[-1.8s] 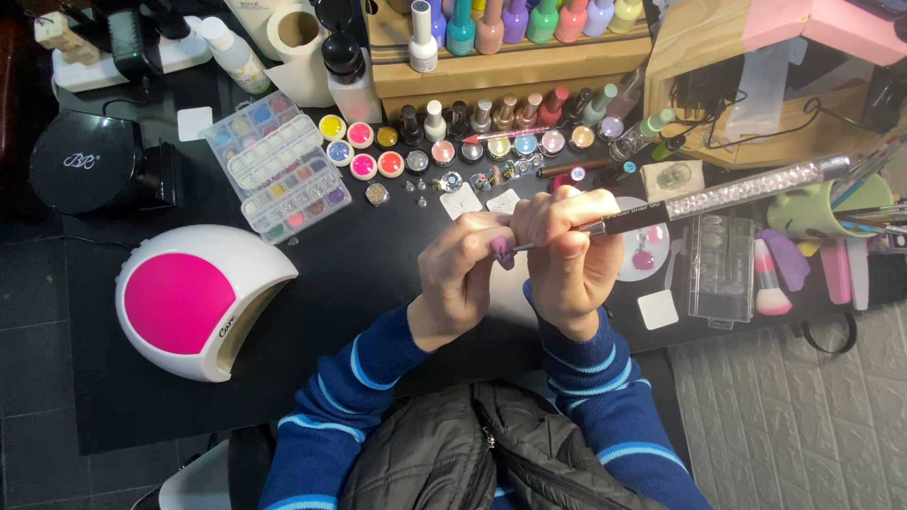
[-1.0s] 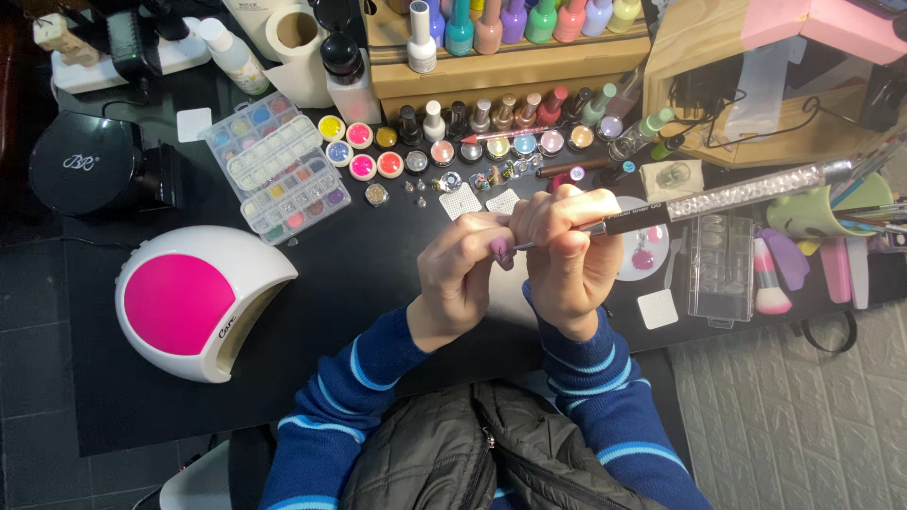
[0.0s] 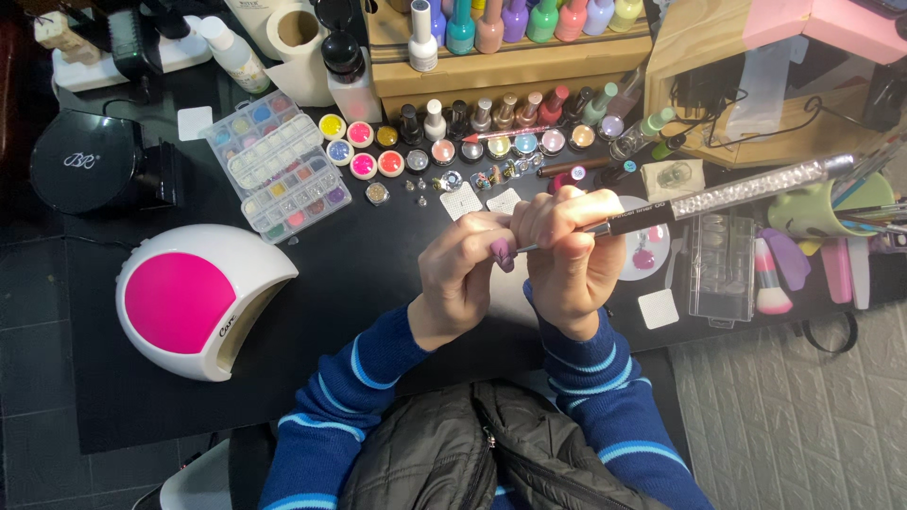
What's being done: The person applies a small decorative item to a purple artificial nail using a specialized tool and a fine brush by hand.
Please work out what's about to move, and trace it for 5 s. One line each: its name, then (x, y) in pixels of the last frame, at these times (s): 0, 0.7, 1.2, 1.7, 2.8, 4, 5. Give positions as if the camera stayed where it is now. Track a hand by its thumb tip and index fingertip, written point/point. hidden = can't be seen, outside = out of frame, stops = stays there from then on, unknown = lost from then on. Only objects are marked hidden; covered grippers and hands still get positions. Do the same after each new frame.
nail art brush with crystal-filled handle: (685, 207) (685, 211) (686, 214) (693, 217) (584, 315) (574, 350) (660, 280)
purple artificial nail: (503, 255) (503, 255) (503, 256) (497, 255) (474, 233) (477, 248) (486, 247)
left hand: (496, 239)/(520, 251) (495, 241)/(520, 253) (498, 240)/(521, 256) (491, 244)/(513, 262) (479, 221)/(495, 243) (479, 241)/(500, 245) (482, 231)/(509, 244)
right hand: (582, 238)/(546, 243) (576, 238)/(541, 242) (577, 239)/(542, 242) (608, 242)/(560, 245) (555, 280)/(547, 261) (532, 311)/(532, 291) (589, 270)/(555, 262)

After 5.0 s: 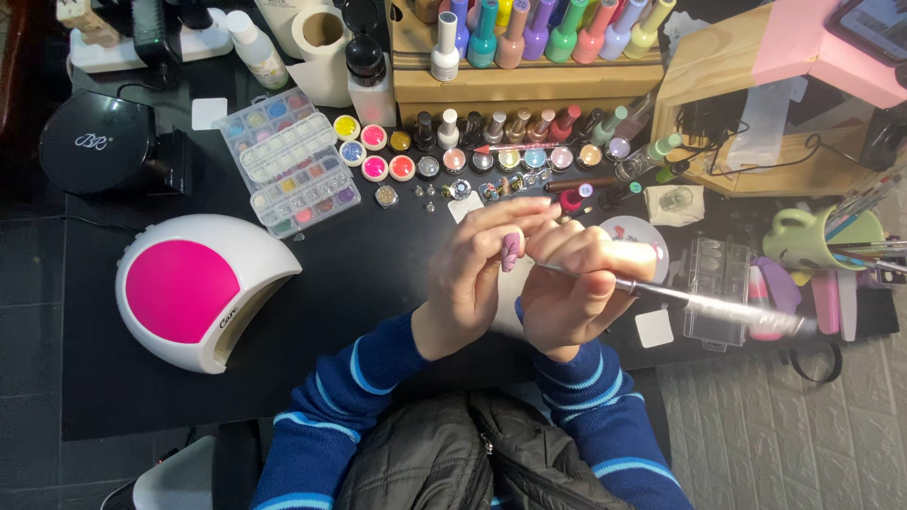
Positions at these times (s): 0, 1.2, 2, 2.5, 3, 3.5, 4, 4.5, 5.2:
nail art brush with crystal-filled handle: (677, 295) (697, 286) (695, 292) (699, 288) (698, 291) (703, 291) stops
right hand: (609, 281)/(573, 272) (577, 265)/(556, 266) (570, 265)/(552, 268) (578, 261)/(555, 266) (574, 264)/(559, 262) (581, 266)/(563, 266) (577, 271)/(558, 271) (573, 271)/(557, 268) (582, 268)/(560, 272)

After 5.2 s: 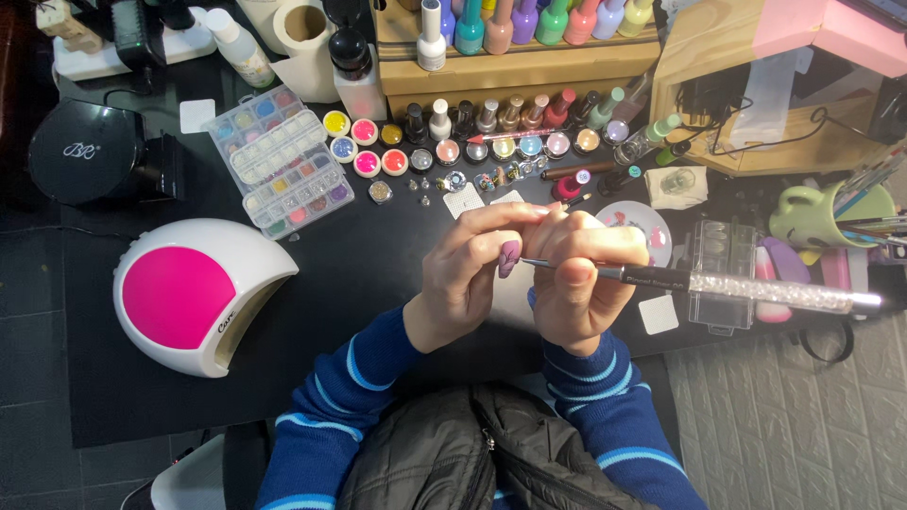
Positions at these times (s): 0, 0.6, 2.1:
nail art brush with crystal-filled handle: (700, 283) (696, 285) (734, 268)
right hand: (571, 262)/(550, 266) (566, 265)/(545, 266) (642, 252)/(622, 256)

